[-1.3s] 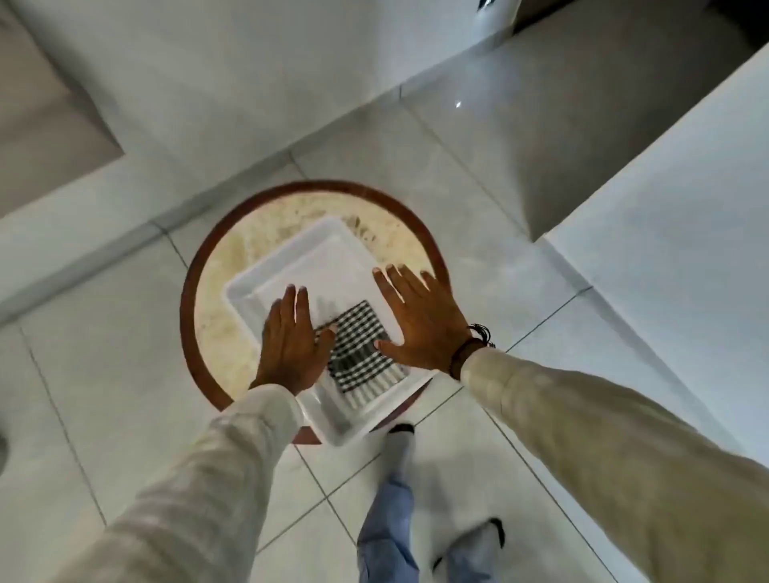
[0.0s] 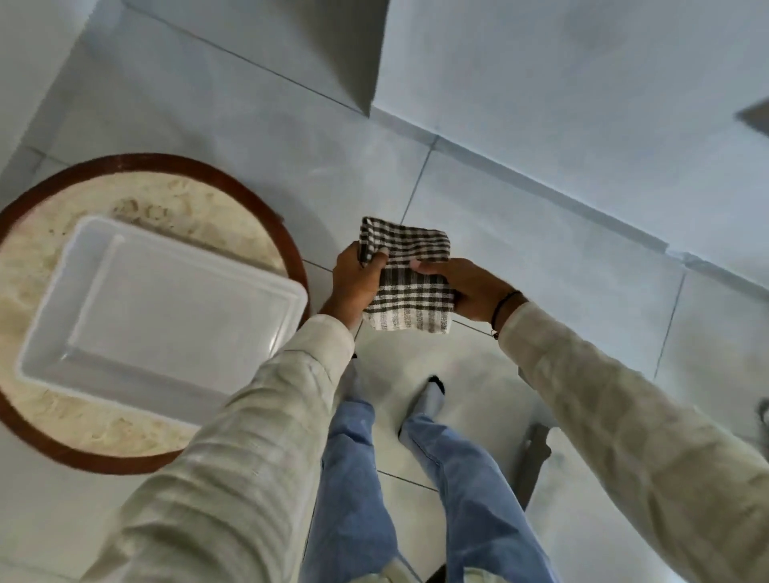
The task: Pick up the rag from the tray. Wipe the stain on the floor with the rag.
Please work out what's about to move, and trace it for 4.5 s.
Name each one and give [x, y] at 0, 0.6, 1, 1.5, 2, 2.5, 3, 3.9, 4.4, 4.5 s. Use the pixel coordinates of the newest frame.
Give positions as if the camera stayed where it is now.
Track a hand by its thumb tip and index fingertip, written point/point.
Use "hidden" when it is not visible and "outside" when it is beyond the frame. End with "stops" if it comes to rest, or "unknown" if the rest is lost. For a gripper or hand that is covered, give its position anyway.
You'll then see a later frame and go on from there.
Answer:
black and white checkered rag: [406, 275] [471, 298] [467, 294] [459, 286] [467, 286] [460, 262] [460, 264] [459, 269] [439, 274] [443, 281]
left hand: [385, 251]/[381, 251] [415, 277]/[410, 266] [403, 282]/[400, 264] stops
right hand: [409, 268]/[406, 267] [476, 296]/[474, 297] [446, 300]/[456, 284] [440, 296]/[444, 282] [453, 296]/[456, 279] [443, 270]/[449, 255] [449, 279]/[448, 262] [445, 273]/[447, 261] [426, 285]/[427, 271] [432, 295]/[429, 282]

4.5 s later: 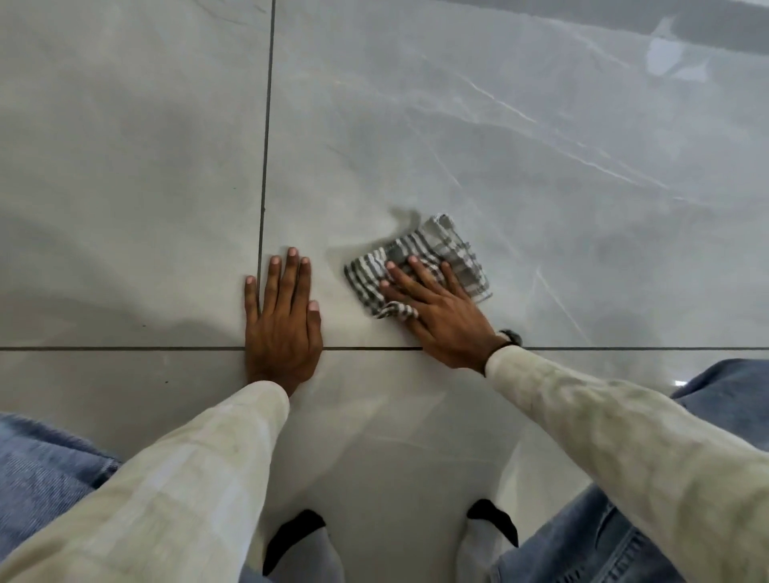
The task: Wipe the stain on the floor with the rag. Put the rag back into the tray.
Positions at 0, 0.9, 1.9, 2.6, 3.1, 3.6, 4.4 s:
black and white checkered rag: [417, 267] [435, 273] [445, 222] [448, 266] [442, 330] hidden hidden
left hand: [306, 302]/[297, 255] [288, 305]/[267, 264] [289, 305]/[265, 265] [292, 305]/[269, 263] [377, 202]/[396, 237] unknown
right hand: [404, 312]/[385, 281] [417, 309]/[403, 276] [413, 248]/[413, 211] [408, 286]/[410, 253] [511, 244]/[444, 266] unknown

